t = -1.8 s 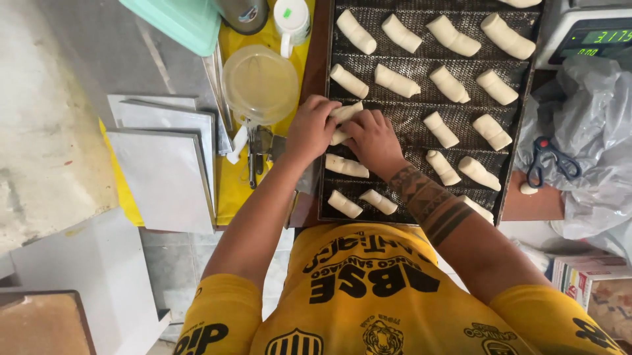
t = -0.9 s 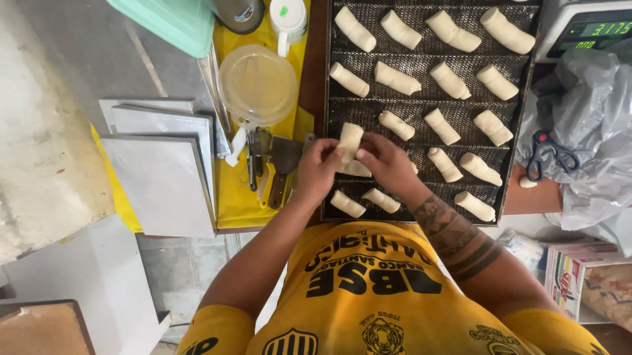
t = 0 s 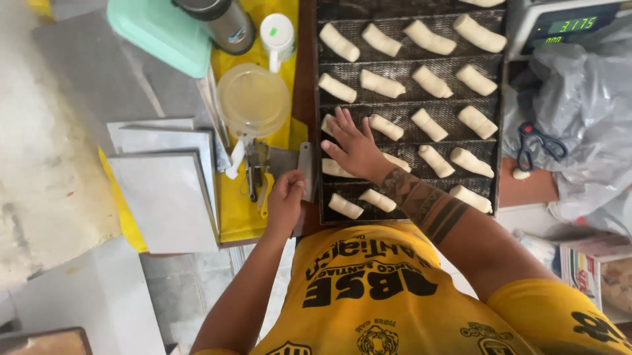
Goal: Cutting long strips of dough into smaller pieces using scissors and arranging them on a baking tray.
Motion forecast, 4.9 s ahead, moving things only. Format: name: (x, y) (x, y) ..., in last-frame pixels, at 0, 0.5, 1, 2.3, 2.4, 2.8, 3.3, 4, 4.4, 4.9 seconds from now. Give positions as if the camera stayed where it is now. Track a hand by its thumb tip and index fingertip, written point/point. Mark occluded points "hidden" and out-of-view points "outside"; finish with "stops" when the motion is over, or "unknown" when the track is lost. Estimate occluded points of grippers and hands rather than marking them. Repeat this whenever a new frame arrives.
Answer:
dark-handled scissors: (534, 141) (534, 141) (534, 141) (534, 141) (534, 141) (534, 141) (534, 141) (534, 141) (534, 141) (521, 138)
long dough strip: hidden hidden hidden outside outside outside outside (580, 295) (576, 181) (593, 170)
short dough piece: (330, 124) (358, 132) stops
left hand: (298, 183)/(301, 174) (319, 194)/(316, 183) (419, 230)/(418, 221) outside outside outside outside (521, 295)/(515, 276) (537, 209)/(522, 191) (527, 195)/(510, 183)
right hand: (323, 142)/(327, 117) (506, 196)/(510, 192) (529, 213)/(522, 212) outside outside outside outside (604, 327)/(608, 308) (615, 181)/(620, 155) (519, 157)/(528, 141)

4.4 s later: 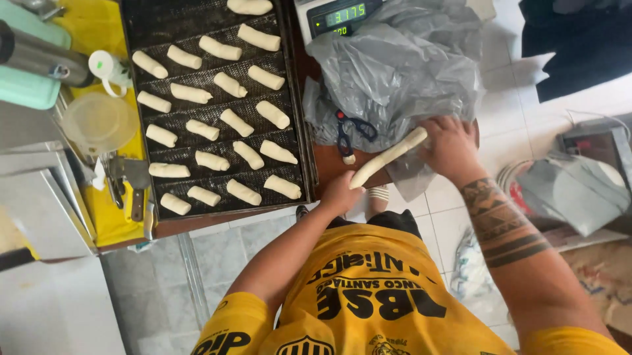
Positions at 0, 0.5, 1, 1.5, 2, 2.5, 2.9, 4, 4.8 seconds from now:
dark-handled scissors: (350, 128) (342, 122) (354, 105) (407, 166) (383, 174) (392, 184) (405, 177) (443, 158) (441, 125)
long dough strip: (389, 156) (403, 144) (397, 149) (400, 144) (400, 143) (406, 134) (412, 134) (424, 126) (421, 122)
left hand: (364, 189)/(358, 174) (355, 176)/(345, 166) (352, 157)/(342, 154) (347, 180)/(345, 158) (349, 187)/(342, 177) (338, 173)/(335, 151) (369, 175)/(367, 163) (405, 148)/(398, 137) (365, 160)/(356, 144)
right hand: (421, 151)/(420, 124) (350, 141)/(355, 124) (355, 113)/(351, 104) (418, 186)/(410, 189) (382, 180)/(380, 188) (390, 197)/(387, 204) (404, 178)/(403, 190) (451, 163)/(438, 166) (451, 142)/(445, 110)

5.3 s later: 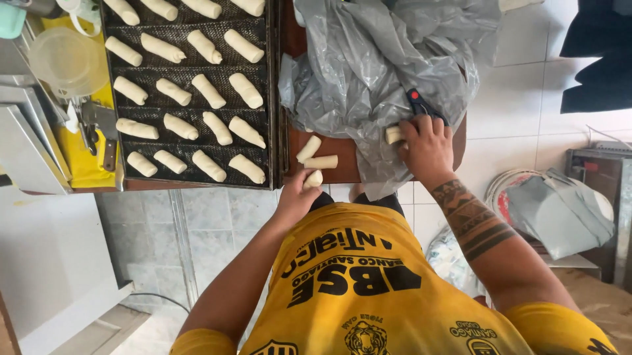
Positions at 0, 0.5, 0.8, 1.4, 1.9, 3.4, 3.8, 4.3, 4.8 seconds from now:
dark-handled scissors: (420, 105) (397, 105) stops
long dough strip: (395, 134) (416, 109) (383, 141) (332, 89) outside outside stops
short dough piece: (313, 179) (296, 182) (269, 174) (162, 141) (131, 133) outside outside outside outside
left hand: (322, 190)/(318, 171) (303, 192)/(302, 172) (273, 183)/(275, 163) (161, 148)/(172, 133) (130, 138)/(141, 127) outside outside outside outside
right hand: (408, 149)/(405, 127) (424, 109)/(421, 108) (386, 142)/(391, 130) (325, 102)/(334, 96) outside (230, 68)/(228, 66) (271, 131)/(272, 132) (275, 137)/(278, 138) (306, 144)/(310, 142)

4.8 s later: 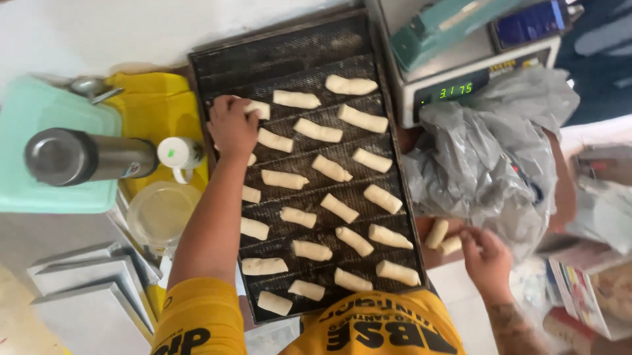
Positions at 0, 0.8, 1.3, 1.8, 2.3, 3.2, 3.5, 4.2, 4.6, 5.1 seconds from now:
short dough piece: (436, 234) (447, 234) (315, 233) (284, 264) (279, 254) (298, 171) (296, 54) (298, 45) (298, 45) hidden
short dough piece: (451, 245) (457, 234) (390, 186) (332, 31) (331, 30) (343, 31) (343, 31) (343, 31) (343, 31) hidden
left hand: (255, 112)/(249, 104) (368, 221)/(370, 205) (321, 225)/(324, 218) (291, 261)/(294, 254) (285, 251)/(289, 244) (261, 203)/(270, 176) (265, 252)/(270, 235) (268, 252)/(275, 240) (332, 251)/(341, 243) (431, 300)/(440, 289)
right hand: (467, 235)/(465, 231) (435, 239)/(464, 226) (389, 193)/(381, 177) (327, 40)/(337, 29) (335, 45)/(335, 17) (294, 163)/(290, 173) (292, 57)/(295, 50) (308, 59)/(306, 49) (459, 260)/(456, 250) outside

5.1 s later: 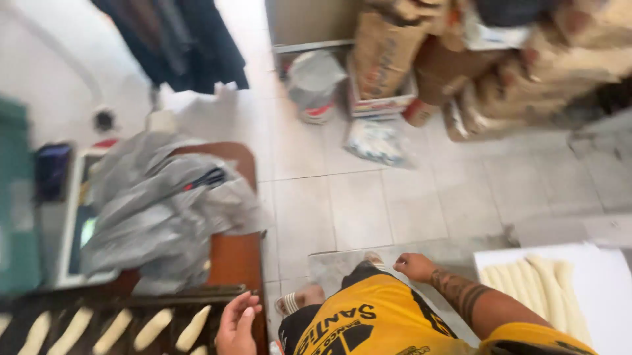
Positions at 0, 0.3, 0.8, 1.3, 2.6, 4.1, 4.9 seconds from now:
long dough strip: (555, 291) (555, 291) (568, 319) (572, 315) (617, 244) (192, 224) (188, 217)
long dough strip: hidden (548, 311) (548, 311) (542, 304) (589, 275) (217, 221) (213, 211)
left hand: (250, 310)/(248, 295) (355, 264)/(354, 253) (525, 265)/(504, 254) (519, 277)/(504, 265) (475, 252)/(463, 225) (189, 252)/(188, 258) (219, 247)/(211, 261)
right hand: (393, 265)/(397, 266) (476, 286)/(474, 293) outside (577, 345)/outside outside/(619, 271) (186, 186)/(174, 187) (181, 180)/(166, 174)

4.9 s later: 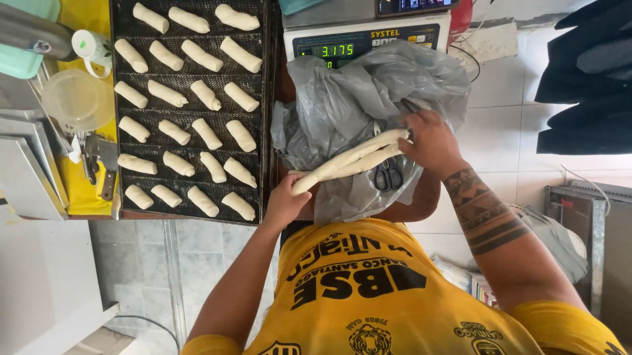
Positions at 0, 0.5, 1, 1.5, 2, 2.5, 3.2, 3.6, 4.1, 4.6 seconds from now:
dark-handled scissors: (386, 172) (384, 172) (439, 171) (366, 216) (335, 200) (363, 195) (371, 195) (376, 181) (399, 193) (391, 170)
long dough strip: (351, 156) (348, 157) (343, 157) (346, 155) (348, 154) (353, 151) (368, 149) (377, 146) (381, 146) (390, 137)
short dough piece: hidden hidden hidden hidden hidden hidden hidden (332, 163) (308, 163) (308, 163)
left hand: (314, 194)/(303, 177) (312, 190)/(304, 174) (303, 185)/(303, 174) (300, 175)/(301, 174) (305, 185)/(305, 182) (299, 204)/(300, 189) (345, 170)/(341, 154) (330, 173)/(329, 158) (363, 161)/(358, 149) (365, 151)/(361, 141)
right hand: (396, 144)/(406, 124) (379, 184)/(399, 168) (457, 173)/(454, 173) (377, 225)/(363, 217) (348, 201)/(331, 213) (367, 205)/(362, 211) (374, 200)/(366, 209) (373, 197)/(373, 198) (404, 199)/(396, 210) (389, 173)/(388, 184)

